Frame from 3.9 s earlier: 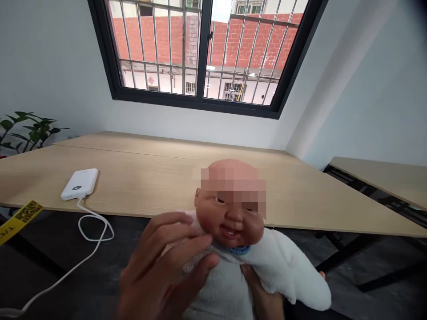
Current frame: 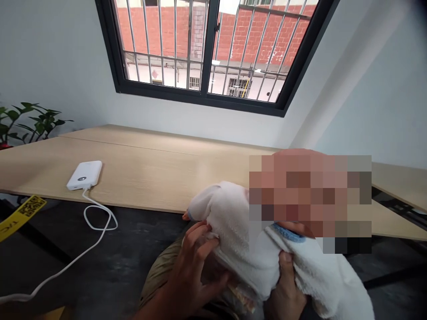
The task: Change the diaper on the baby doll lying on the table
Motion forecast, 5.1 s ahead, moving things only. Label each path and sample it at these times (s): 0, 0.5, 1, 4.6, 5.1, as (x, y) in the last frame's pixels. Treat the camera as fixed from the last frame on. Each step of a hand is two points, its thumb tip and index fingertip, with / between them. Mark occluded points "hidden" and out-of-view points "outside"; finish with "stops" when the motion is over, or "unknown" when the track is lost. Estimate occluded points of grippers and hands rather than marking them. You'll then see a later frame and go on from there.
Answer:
baby doll in white clothes: (252, 253) (254, 253) (255, 252) (241, 242) (300, 177)
white disposable diaper: (237, 293) (240, 294) (243, 297) (209, 301) (228, 289)
left hand: (221, 265)/(220, 243) (206, 253)/(223, 241) (222, 265)/(228, 243) (181, 257)/(203, 246) (176, 280)/(186, 271)

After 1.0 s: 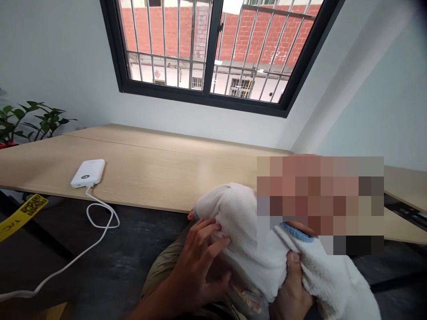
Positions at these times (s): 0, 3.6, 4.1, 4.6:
baby doll in white clothes: (257, 253) (242, 243) (303, 179) (348, 165)
white disposable diaper: (244, 298) (210, 301) (228, 290) (209, 248)
left hand: (224, 265)/(229, 243) (183, 257)/(204, 245) (177, 279)/(187, 270) (197, 243)/(192, 249)

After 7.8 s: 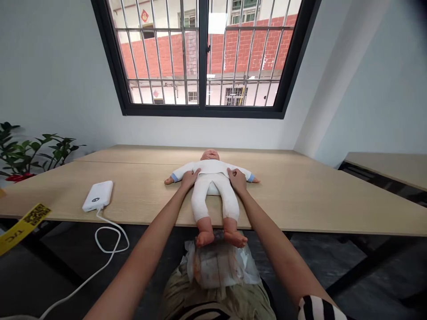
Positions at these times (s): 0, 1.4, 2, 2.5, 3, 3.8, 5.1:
left hand: (200, 169)/(197, 178) (197, 168)/(196, 173) (197, 169)/(197, 174) (204, 172)/(203, 169) (205, 174)/(204, 172) (200, 174)/(197, 173) (197, 174)/(194, 175)
right hand: (229, 168)/(232, 176) (235, 176)/(232, 175) (234, 176)/(233, 175) (226, 177)/(224, 173) (227, 173)/(226, 173) (230, 174)/(229, 173) (231, 170)/(230, 172)

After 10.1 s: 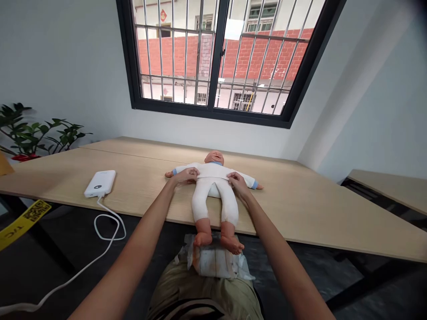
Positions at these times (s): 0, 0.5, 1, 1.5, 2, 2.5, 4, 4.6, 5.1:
left hand: (199, 181)/(199, 175) (205, 180)/(202, 176) (206, 176)/(202, 176) (202, 180)/(195, 178) (203, 180)/(196, 179) (217, 199)/(234, 186) (223, 195)/(232, 181) (203, 179)/(203, 172) (207, 178)/(201, 179)
right hand: (230, 180)/(229, 178) (228, 182)/(230, 179) (228, 184)/(229, 182) (229, 185)/(230, 186) (230, 185)/(230, 185) (231, 182)/(234, 180) (233, 183)/(233, 186) (230, 183)/(227, 176) (228, 184)/(228, 176)

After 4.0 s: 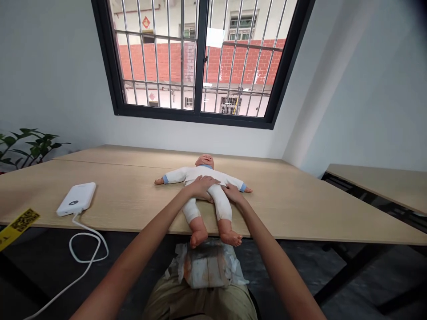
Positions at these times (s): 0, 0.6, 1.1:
left hand: (213, 199)/(221, 184) (191, 184)/(191, 177) (196, 182)/(190, 184)
right hand: (223, 186)/(223, 189) (219, 186)/(216, 179) (218, 187)/(217, 179)

